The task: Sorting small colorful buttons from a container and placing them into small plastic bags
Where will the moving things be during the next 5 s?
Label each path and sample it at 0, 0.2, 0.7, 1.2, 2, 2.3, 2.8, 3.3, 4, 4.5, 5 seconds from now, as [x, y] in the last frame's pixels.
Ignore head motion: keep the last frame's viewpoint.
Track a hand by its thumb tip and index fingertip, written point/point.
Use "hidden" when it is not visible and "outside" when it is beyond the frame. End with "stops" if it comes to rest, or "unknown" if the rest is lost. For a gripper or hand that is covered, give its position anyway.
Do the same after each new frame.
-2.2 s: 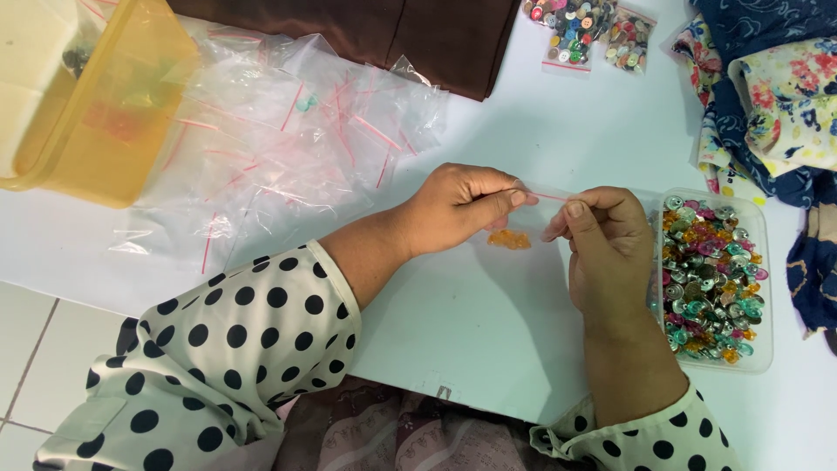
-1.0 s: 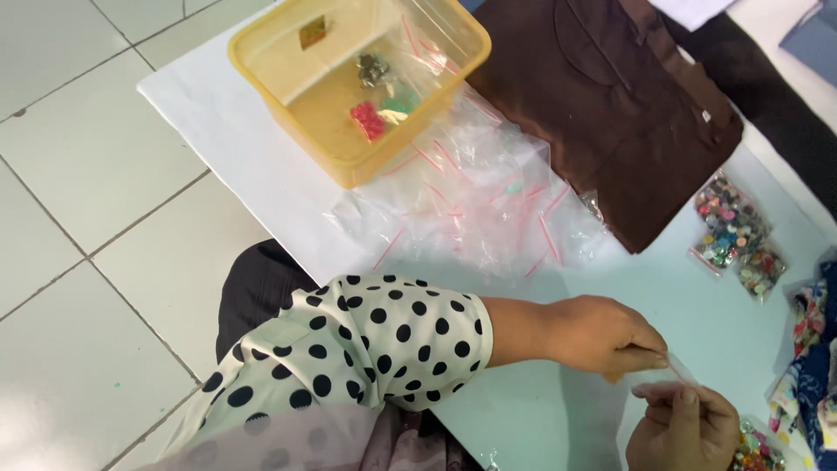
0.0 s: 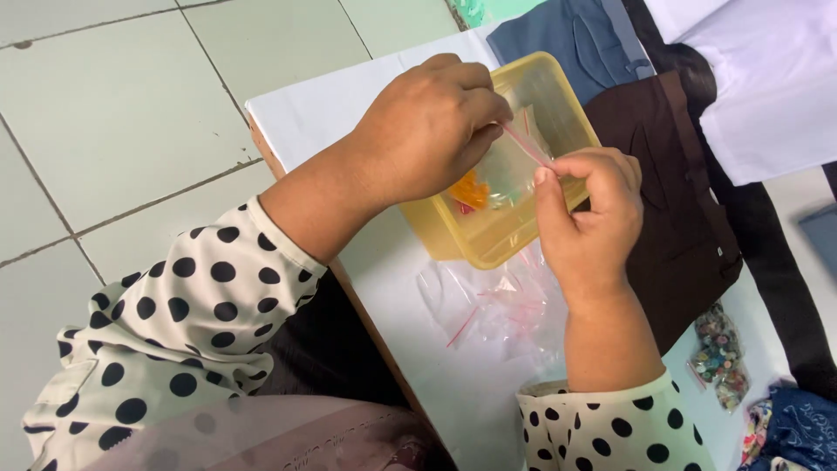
small zip bag of orange buttons: [493, 170] [502, 154] [470, 156] stops
empty clear zip bag: hidden hidden hidden hidden hidden hidden [632, 365] [605, 354] [602, 360] [654, 462] [644, 460]
left hand: [491, 121]/[501, 116] [486, 127]/[502, 101] [499, 431]/[507, 423] outside [634, 385]/[637, 383] [627, 359]/[636, 358] [617, 366]/[637, 363] [593, 350]/[611, 347] [600, 345]/[617, 353] outside [640, 465]/[645, 467]
right hand: [546, 169]/[553, 175] [544, 158]/[555, 150] [509, 414]/[500, 418] outside [602, 415]/[609, 410] [591, 366]/[596, 362] [617, 415]/[635, 402] outside/[697, 468] outside outside outside

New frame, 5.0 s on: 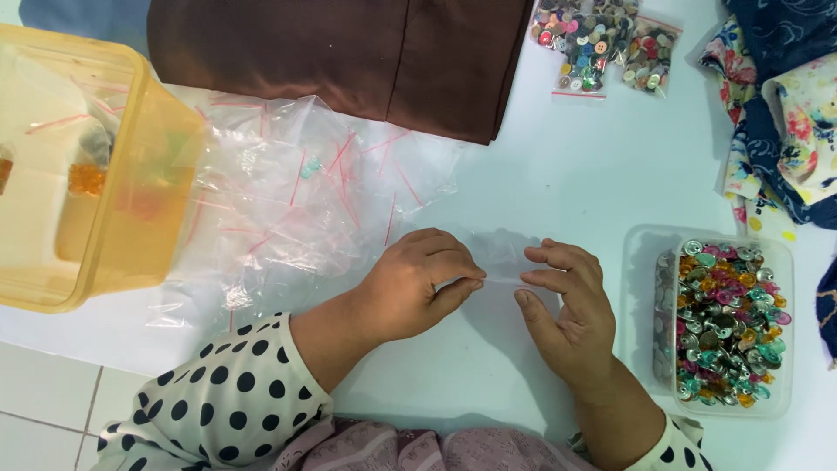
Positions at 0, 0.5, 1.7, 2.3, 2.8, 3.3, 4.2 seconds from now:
empty clear zip bag: [501, 260] [498, 260] [301, 246] stops
left hand: [478, 278]/[478, 278] [479, 282]/[472, 282] [399, 369]/[425, 361] [685, 344]/[722, 323] [695, 311]/[697, 282] [702, 295]/[714, 286] [669, 265]/[669, 273]
right hand: [519, 288]/[522, 279] [512, 288]/[517, 288] [448, 375]/[451, 368] outside [701, 340]/[733, 289] [729, 320]/[759, 285] [687, 324]/[697, 302]

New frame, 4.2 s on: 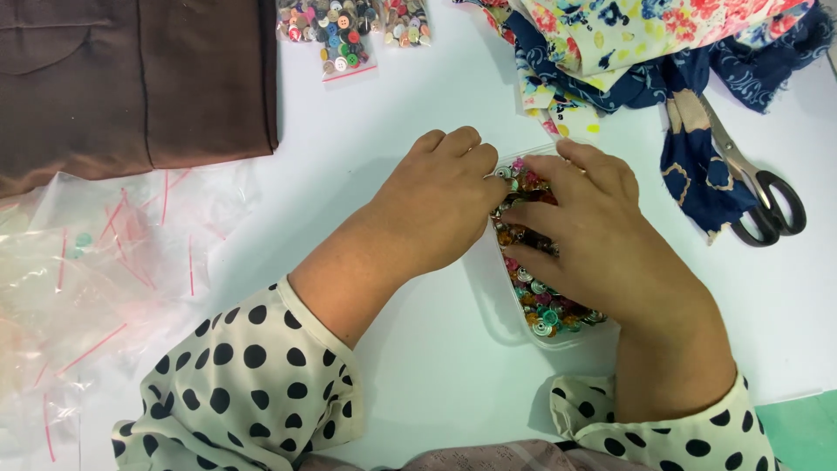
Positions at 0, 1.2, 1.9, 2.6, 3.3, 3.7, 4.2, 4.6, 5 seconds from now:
pink button: hidden hidden hidden hidden [494, 237] [390, 295] hidden hidden hidden
left hand: [475, 198]/[481, 205] [524, 208]/[548, 202] [517, 208]/[528, 201] [564, 198]/[549, 191] [487, 232]/[497, 228] [379, 298]/[382, 293] [519, 267]/[523, 263] [561, 230]/[564, 219] [568, 227]/[567, 218]
right hand: [511, 250]/[512, 224] [632, 182]/[592, 180] [592, 210]/[579, 196] [601, 180]/[608, 169] [536, 206]/[545, 216] [402, 321]/[402, 314] [608, 202]/[587, 196] [615, 219]/[590, 221] [590, 204]/[585, 211]

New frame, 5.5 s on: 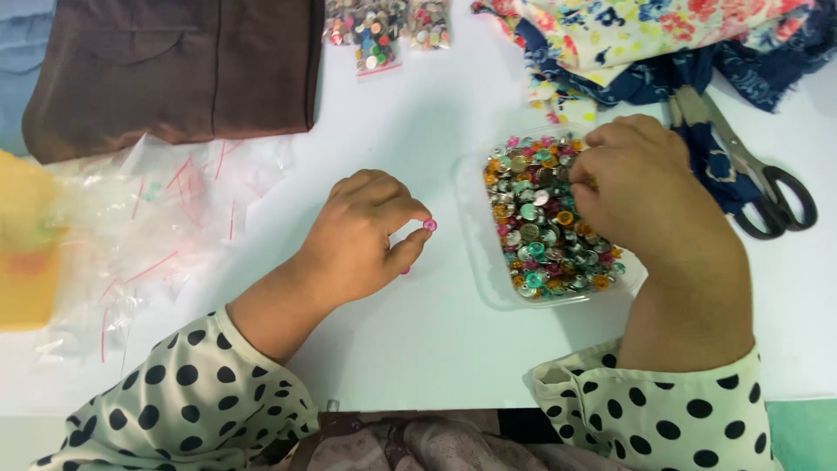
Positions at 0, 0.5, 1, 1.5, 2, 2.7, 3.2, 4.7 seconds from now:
pink button: [429, 225] [368, 252] [355, 256] [355, 256] [355, 256] [355, 256] [355, 256] hidden
pink button: hidden hidden hidden hidden hidden [524, 193] [375, 270] hidden
left hand: [422, 226]/[423, 225] [366, 251]/[350, 266] [372, 270]/[369, 260] [405, 251]/[399, 235] [496, 236]/[486, 229] [467, 224]/[461, 227] [350, 286]/[344, 286] [372, 298]/[361, 261]
right hand: [584, 184]/[579, 186] [389, 284]/[383, 285] [388, 270]/[384, 272] [568, 163]/[558, 153] [547, 219]/[551, 200] [524, 187]/[530, 183] [378, 288]/[384, 297] [362, 289]/[344, 276]

